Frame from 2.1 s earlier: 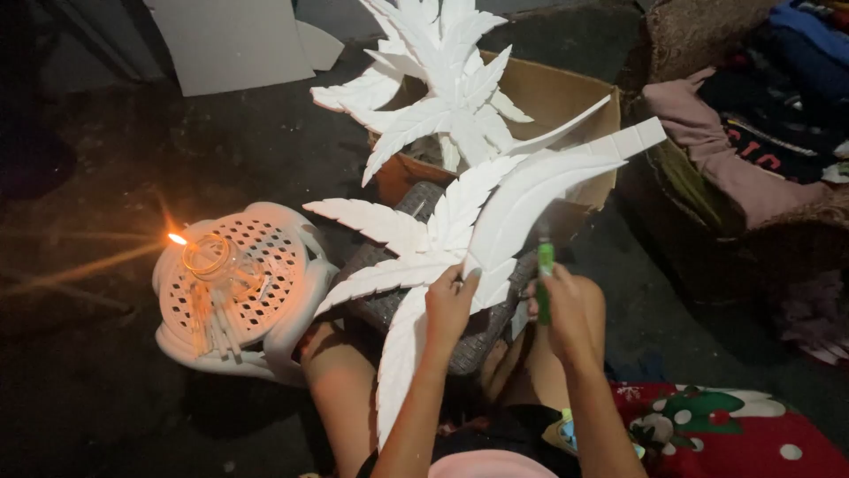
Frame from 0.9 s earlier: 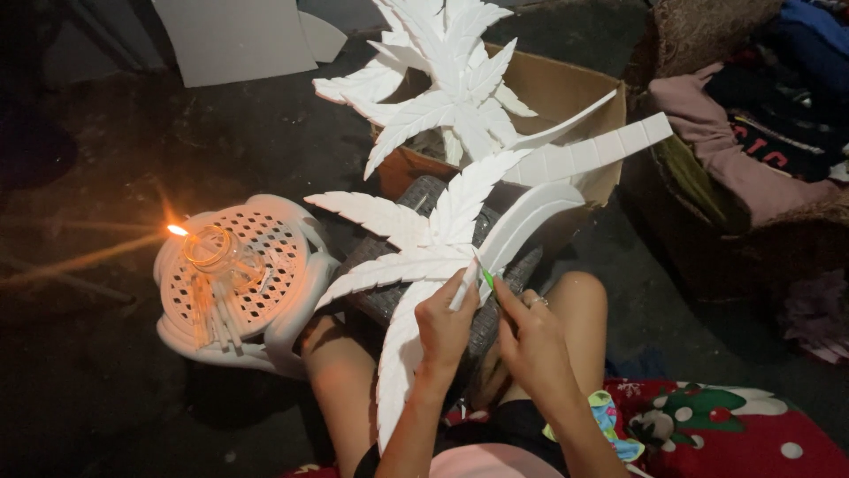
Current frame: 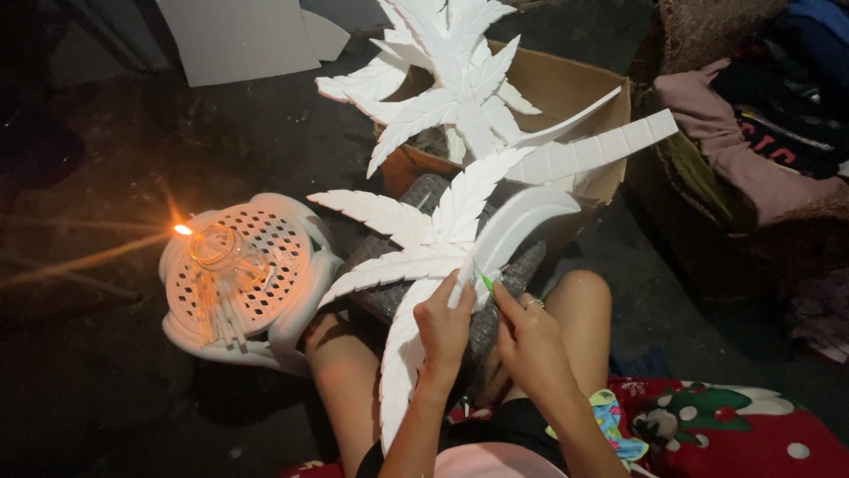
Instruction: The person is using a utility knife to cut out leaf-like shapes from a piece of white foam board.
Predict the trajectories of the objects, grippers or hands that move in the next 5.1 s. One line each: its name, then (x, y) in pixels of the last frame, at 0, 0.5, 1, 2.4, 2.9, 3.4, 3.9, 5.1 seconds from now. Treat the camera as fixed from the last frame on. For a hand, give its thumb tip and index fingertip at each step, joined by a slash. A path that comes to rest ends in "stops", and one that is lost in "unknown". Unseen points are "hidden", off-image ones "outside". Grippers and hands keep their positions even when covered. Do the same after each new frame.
green utility knife: (491, 287) (486, 275) (485, 274) (476, 272) (537, 260) (572, 219) (582, 219) (603, 248)
single curved white foam leaf: (511, 227) (510, 215) (510, 215) (503, 226) (491, 207) (551, 178) (563, 192) (589, 220)
white foam four-leaf cluster: (438, 250) (438, 250) (438, 250) (438, 250) (438, 250) (438, 250) (428, 252) (422, 235)
left hand: (466, 286)/(460, 271) (460, 281)/(454, 270) (465, 283)/(453, 268) (462, 279)/(452, 268) (461, 273)/(456, 265) (444, 271)/(445, 255) (455, 306)/(453, 292) (429, 317)/(410, 281)
right hand: (505, 318)/(493, 282) (501, 305)/(492, 269) (494, 298)/(487, 267) (486, 295)/(477, 268) (528, 281)/(538, 263) (546, 219)/(551, 233) (558, 224)/(560, 237) (577, 248)/(581, 251)

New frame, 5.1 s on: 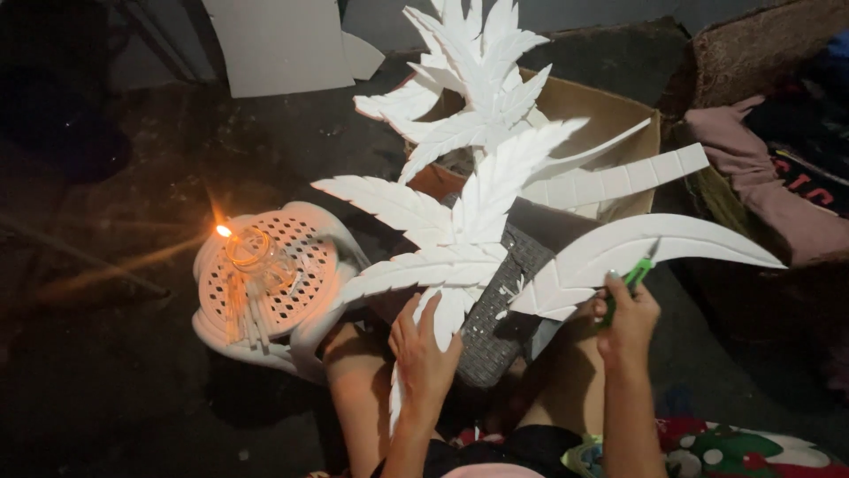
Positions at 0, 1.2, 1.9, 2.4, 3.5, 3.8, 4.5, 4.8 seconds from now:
green utility knife: (634, 278) (647, 278) (645, 279) (642, 279) (582, 277) (547, 285) (569, 300) (539, 307)
single curved white foam leaf: (621, 248) (641, 238) (638, 239) (627, 241) (559, 251) (520, 266) (444, 258) (453, 263)
white foam four-leaf cluster: (454, 252) (469, 256) (461, 259) (452, 251) (459, 276) stops
left hand: (454, 334)/(438, 297) (459, 338)/(441, 316) (454, 343)/(435, 318) (447, 342)/(432, 308) (460, 352)/(441, 320) (481, 314)/(474, 297) (445, 278)/(428, 270) (468, 303)/(454, 294)
right hand: (607, 275)/(610, 279) (619, 273)/(624, 280) (617, 275)/(623, 279) (614, 277)/(620, 283) (560, 284)/(567, 291) (532, 299)/(538, 305) (557, 316)/(554, 303) (525, 324)/(530, 314)

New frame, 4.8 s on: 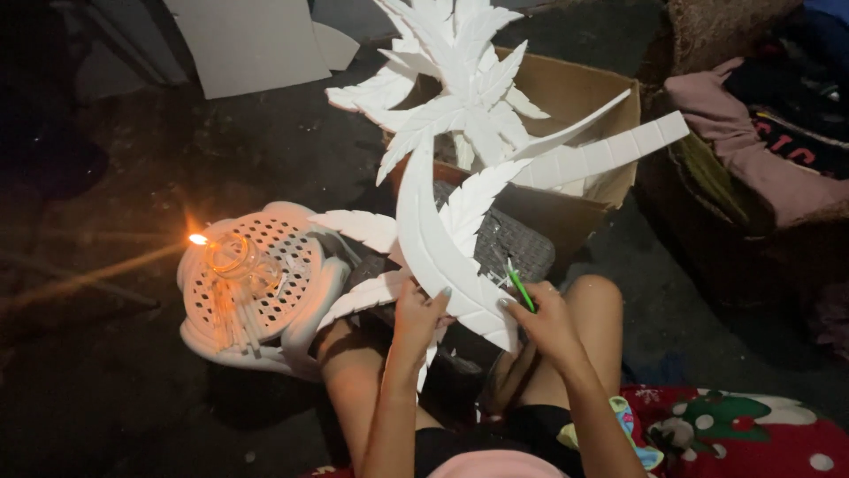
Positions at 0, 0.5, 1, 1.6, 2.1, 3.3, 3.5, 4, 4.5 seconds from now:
green utility knife: (520, 287) (520, 280) (466, 284) (462, 274) (459, 271) (478, 279) (472, 281) (468, 274) (473, 289)
left hand: (447, 288)/(434, 280) (431, 264)/(422, 269) (428, 265)/(411, 266) (437, 264)/(419, 273) stops
right hand: (506, 305)/(511, 294) (517, 309)/(515, 279) (473, 317)/(470, 284) (468, 310)/(466, 273) (465, 300)/(464, 269) (488, 295)/(480, 274) (482, 300)/(473, 276) (477, 292)/(465, 272) (484, 303)/(478, 294)

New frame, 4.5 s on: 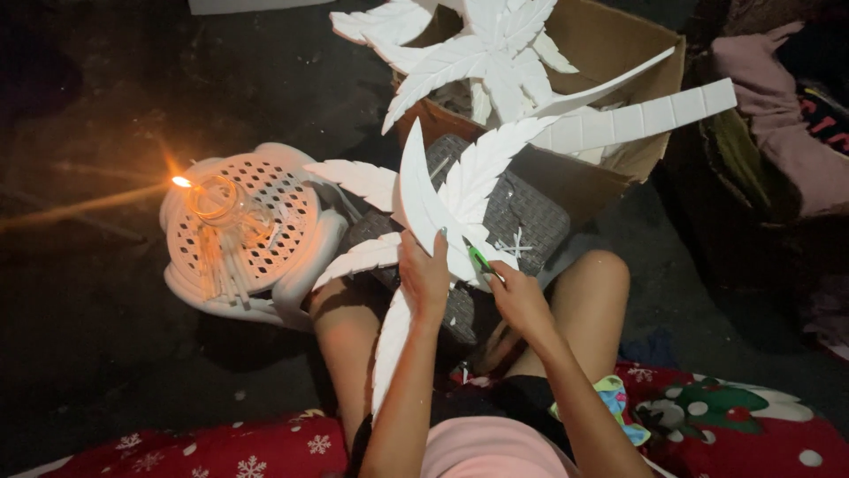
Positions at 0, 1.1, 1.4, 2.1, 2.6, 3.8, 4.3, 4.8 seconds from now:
green utility knife: (480, 259) (487, 259) (482, 257) (486, 267) (527, 254) (522, 269) (517, 268) (503, 254)
single curved white foam leaf: (430, 216) (434, 216) (433, 215) (434, 215) (438, 225) (451, 233) (482, 215) (486, 222)
left hand: (443, 234)/(422, 238) (447, 236)/(425, 239) (448, 237)/(424, 238) (450, 239)/(427, 240) (452, 237)/(428, 239) (453, 234)/(435, 248) (451, 245)/(448, 235) (463, 252)/(453, 244)
right hand: (491, 276)/(484, 264) (494, 276)/(485, 271) (489, 275)/(482, 275) (487, 264)/(476, 264) (530, 250)/(518, 249) (517, 285)/(519, 281) (504, 279)/(510, 286) (507, 278)/(505, 250)

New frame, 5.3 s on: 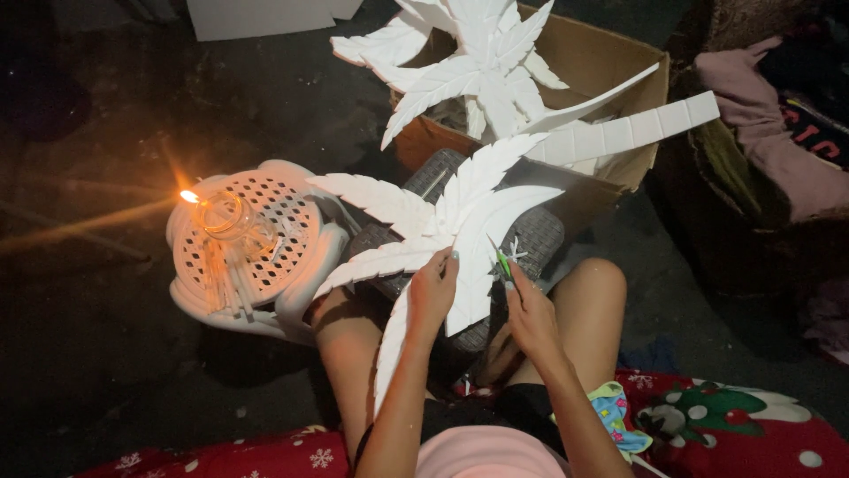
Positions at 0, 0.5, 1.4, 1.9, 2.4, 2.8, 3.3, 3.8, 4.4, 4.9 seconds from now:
green utility knife: (504, 266) (489, 263) (478, 273) (472, 264) (473, 269) (482, 284) (498, 265) (484, 255) (490, 265) (501, 287)
right hand: (512, 287)/(510, 260) (498, 291)/(491, 257) (482, 310)/(479, 273) (482, 297)/(479, 262) (484, 319)/(480, 271) (499, 331)/(489, 286) (511, 296)/(505, 261) (506, 284)/(493, 257) (514, 289)/(499, 264) (523, 311)/(508, 288)

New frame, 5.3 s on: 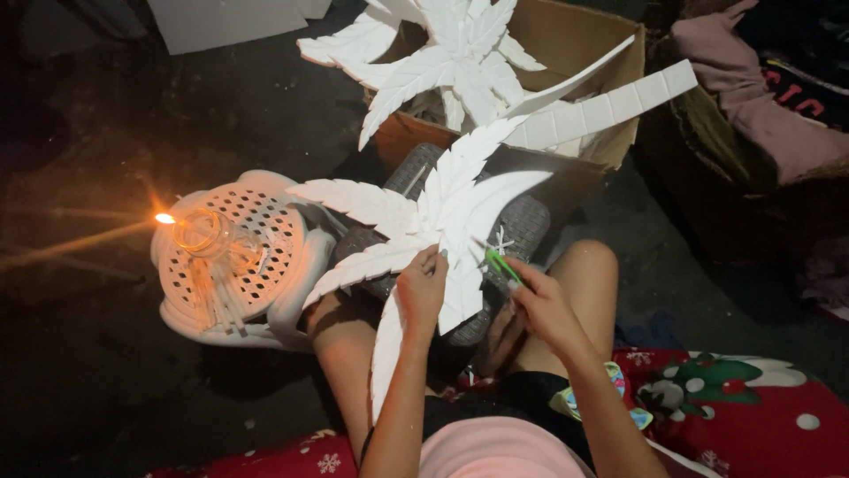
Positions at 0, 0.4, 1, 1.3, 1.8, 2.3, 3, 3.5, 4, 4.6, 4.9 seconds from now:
green utility knife: (501, 264) (496, 257) (500, 238) (492, 245) (502, 235) (486, 255) (467, 269) (465, 264) (469, 269) (472, 259) (471, 258)
single curved white foam leaf: (475, 220) (464, 202) (448, 207) (443, 207) (441, 204) (471, 199) (472, 203) (473, 201) (470, 199) (475, 189) (471, 189)
left hand: (441, 257)/(436, 250) (443, 257)/(433, 244) (434, 261)/(423, 250) (431, 262)/(419, 251) (420, 253)/(410, 244) (429, 258)/(423, 229) (435, 264)/(432, 238) stops
right hand: (514, 286)/(505, 263) (483, 281)/(484, 254) (492, 251)/(495, 247) (479, 262)/(485, 256) (479, 247)/(486, 261) (493, 282)/(486, 241) (488, 311)/(473, 262) (479, 305)/(472, 259) (487, 311)/(474, 264) (491, 301)/(482, 253) (487, 297)/(479, 251)

